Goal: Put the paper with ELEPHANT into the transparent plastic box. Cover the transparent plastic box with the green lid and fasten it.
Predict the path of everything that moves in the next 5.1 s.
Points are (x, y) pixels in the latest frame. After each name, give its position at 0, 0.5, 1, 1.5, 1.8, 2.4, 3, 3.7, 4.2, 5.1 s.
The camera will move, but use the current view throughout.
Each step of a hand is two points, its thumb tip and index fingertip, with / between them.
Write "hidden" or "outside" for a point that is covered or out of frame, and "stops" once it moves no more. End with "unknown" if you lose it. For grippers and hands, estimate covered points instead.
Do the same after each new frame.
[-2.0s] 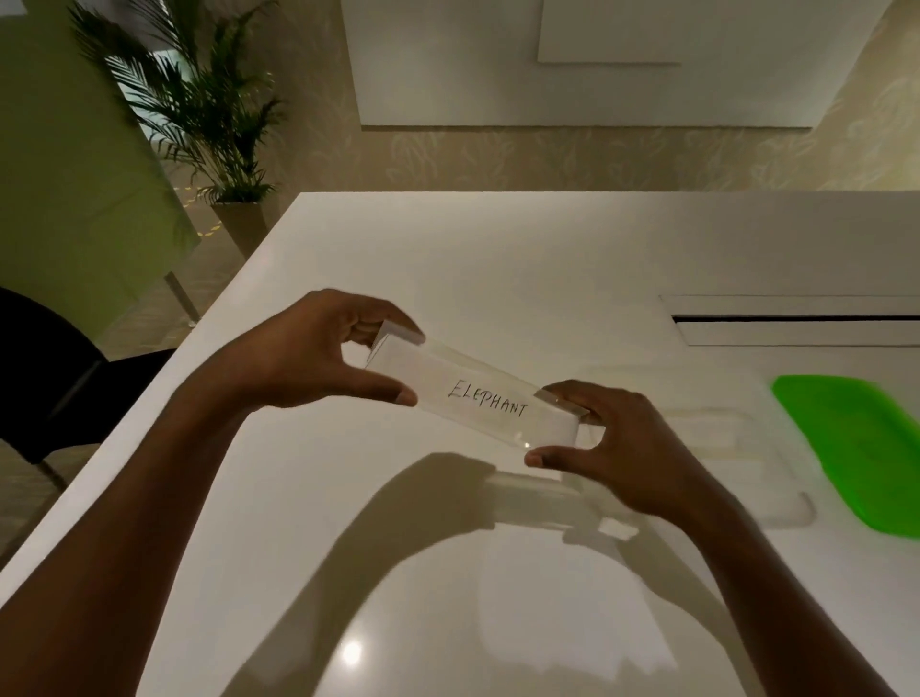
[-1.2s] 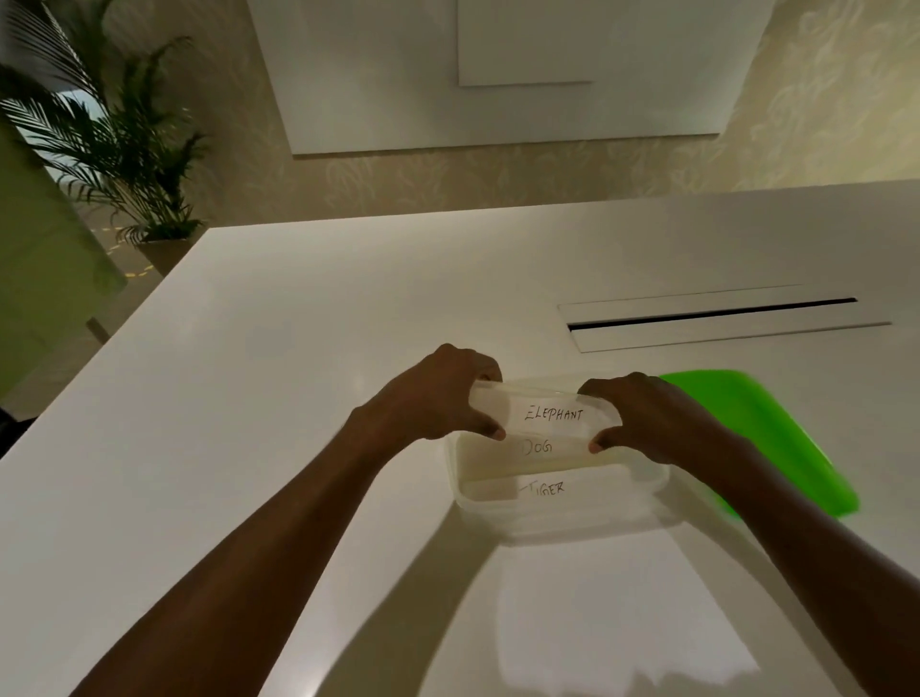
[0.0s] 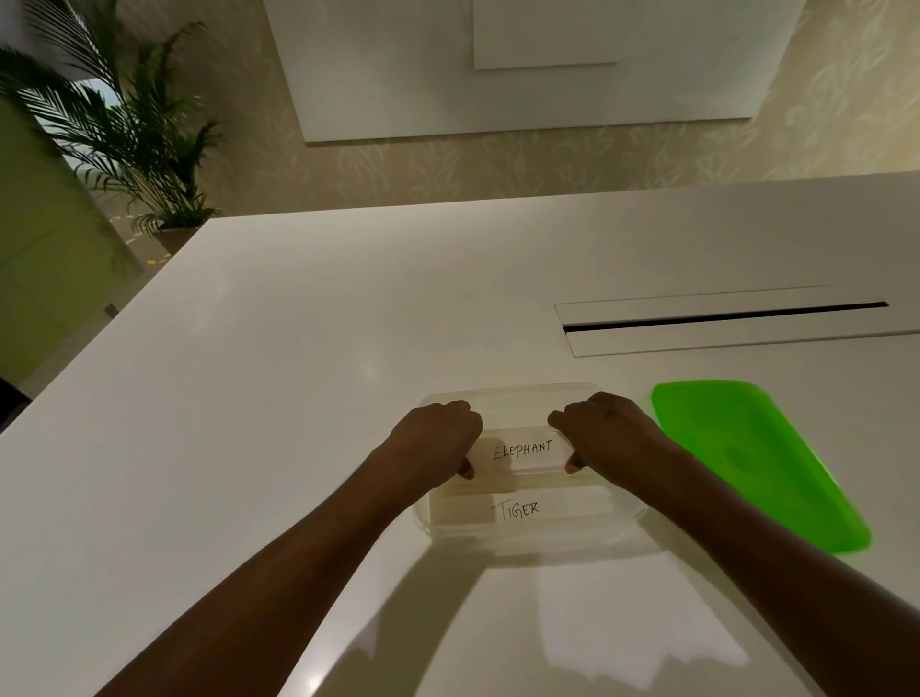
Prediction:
paper label reading ELEPHANT: (520, 450) (521, 451) (520, 452) (466, 466) (403, 478) (361, 487) stops
transparent plastic box: (532, 467) (532, 467) (528, 472) (466, 489) (397, 503) (350, 513) (350, 525) stops
green plastic lid: (758, 458) (758, 458) (758, 458) (758, 458) (758, 458) (758, 458) (758, 458) (758, 458) (736, 463) (554, 352)
left hand: (467, 467)/(457, 439) (482, 437)/(469, 402) (428, 419)/(411, 387) (360, 442)/(359, 404) (294, 456)/(297, 418) (247, 455)/(249, 425) (521, 499)/(503, 420) (730, 504)/(674, 450) (731, 507)/(678, 458) (431, 350)/(437, 337)
right hand: (569, 451)/(562, 428) (555, 448)/(549, 394) (616, 409)/(596, 384) (552, 425)/(543, 395) (489, 431)/(487, 400) (445, 430)/(448, 402) (650, 449)/(659, 420) (800, 485)/(836, 457) (800, 496)/(823, 461) (607, 413)/(605, 370)

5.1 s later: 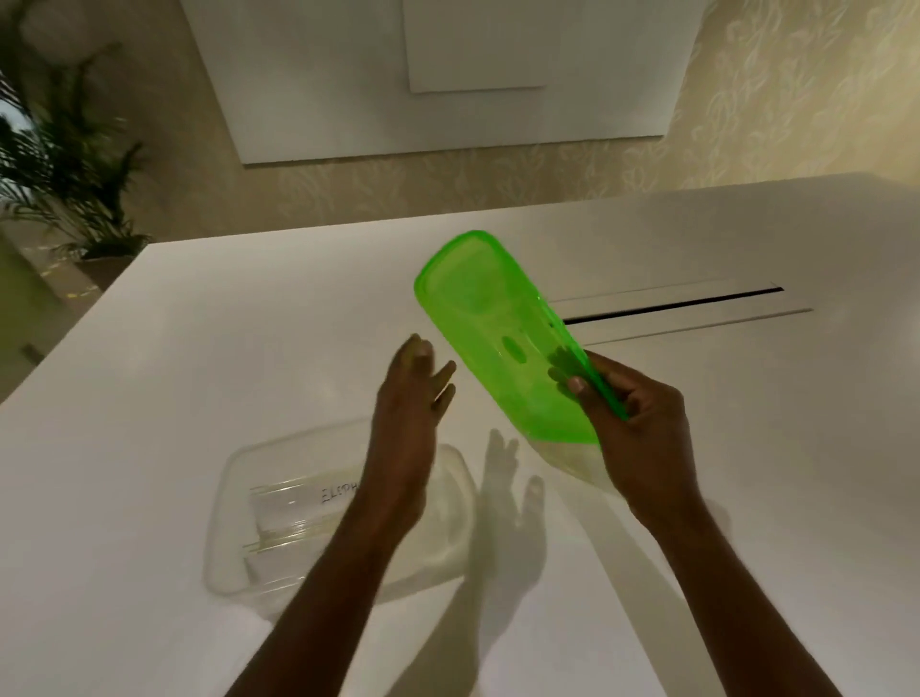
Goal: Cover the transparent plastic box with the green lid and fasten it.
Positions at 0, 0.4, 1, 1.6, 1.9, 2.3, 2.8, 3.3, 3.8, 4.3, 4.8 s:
green plastic lid: (517, 342) (372, 404) (307, 439) (343, 444) (355, 470) (351, 483) (349, 490) (350, 490) (349, 492) (345, 491) (336, 491)
left hand: (409, 348)/(411, 338) (264, 370)/(306, 370) (193, 432)/(206, 388) (227, 430)/(223, 399) (239, 459)/(231, 425) (235, 475)/(227, 438) (235, 474)/(235, 446) (247, 425)/(235, 471) (246, 428)/(230, 468) (345, 435)/(340, 395) (371, 456)/(364, 406)
right hand: (568, 389)/(563, 352) (436, 438)/(398, 420) (406, 374)/(403, 351) (421, 376)/(408, 364) (424, 399)/(411, 391) (420, 407)/(403, 404) (421, 411)/(406, 403) (413, 391)/(429, 425) (415, 393)/(434, 423) (441, 444)/(454, 487) (436, 502)/(446, 554)

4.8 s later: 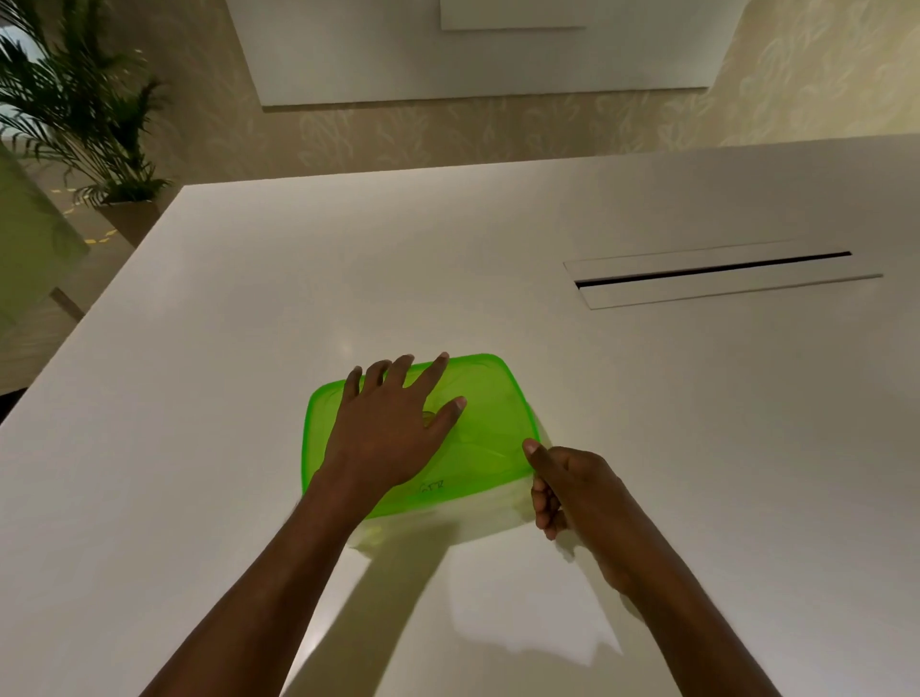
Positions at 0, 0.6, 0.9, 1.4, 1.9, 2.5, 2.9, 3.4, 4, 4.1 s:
left hand: (457, 400)/(442, 351) (445, 395)/(438, 354) (375, 379)/(401, 349) (306, 442)/(303, 495) (321, 484)/(323, 552) (324, 493)/(306, 554) (295, 477)/(312, 535) (365, 402)/(351, 365) (324, 380)/(341, 407) (327, 381)/(348, 409)
right hand: (525, 446)/(537, 495) (486, 430)/(489, 408) (389, 438)/(385, 391) (366, 445)/(351, 394) (369, 446)/(354, 395) (370, 448)/(355, 395) (368, 447)/(355, 393) (382, 414)/(379, 367) (482, 355)/(488, 376) (488, 349)/(488, 386)

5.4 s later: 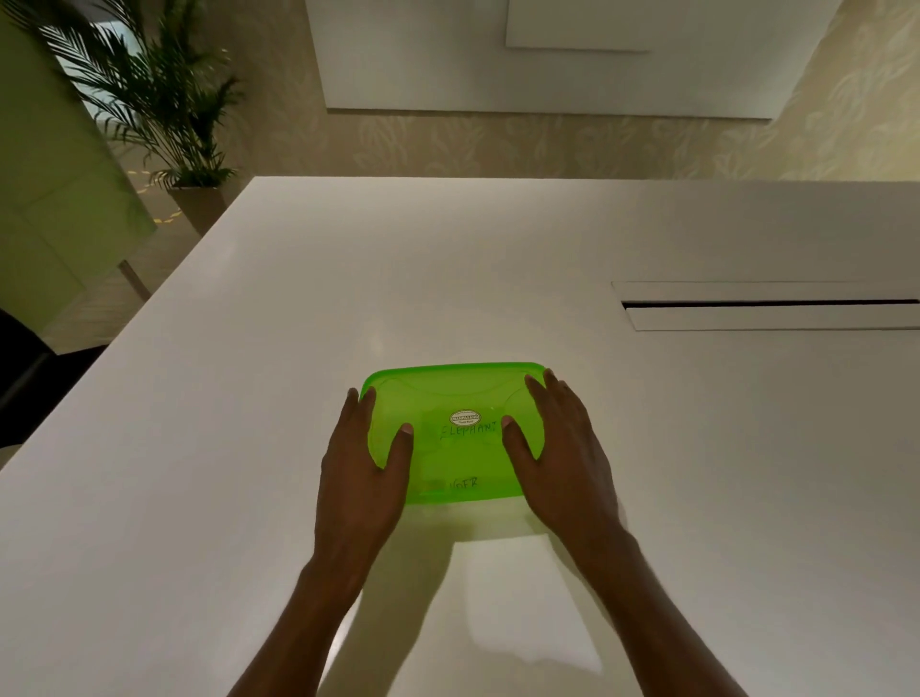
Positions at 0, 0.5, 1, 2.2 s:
paper label reading ELEPHANT: (469, 430) (469, 430) (461, 360) hidden
transparent plastic box: (463, 463) (462, 444) (460, 379) (462, 338)
green plastic lid: (463, 431) (463, 415) (461, 353) (461, 310)
left hand: (401, 428)/(366, 389) (410, 414)/(374, 379) (415, 347)/(383, 325) (416, 311)/(391, 290)
right hand: (511, 421)/(535, 380) (500, 413)/(515, 376) (495, 347)/(508, 320) (502, 302)/(510, 290)

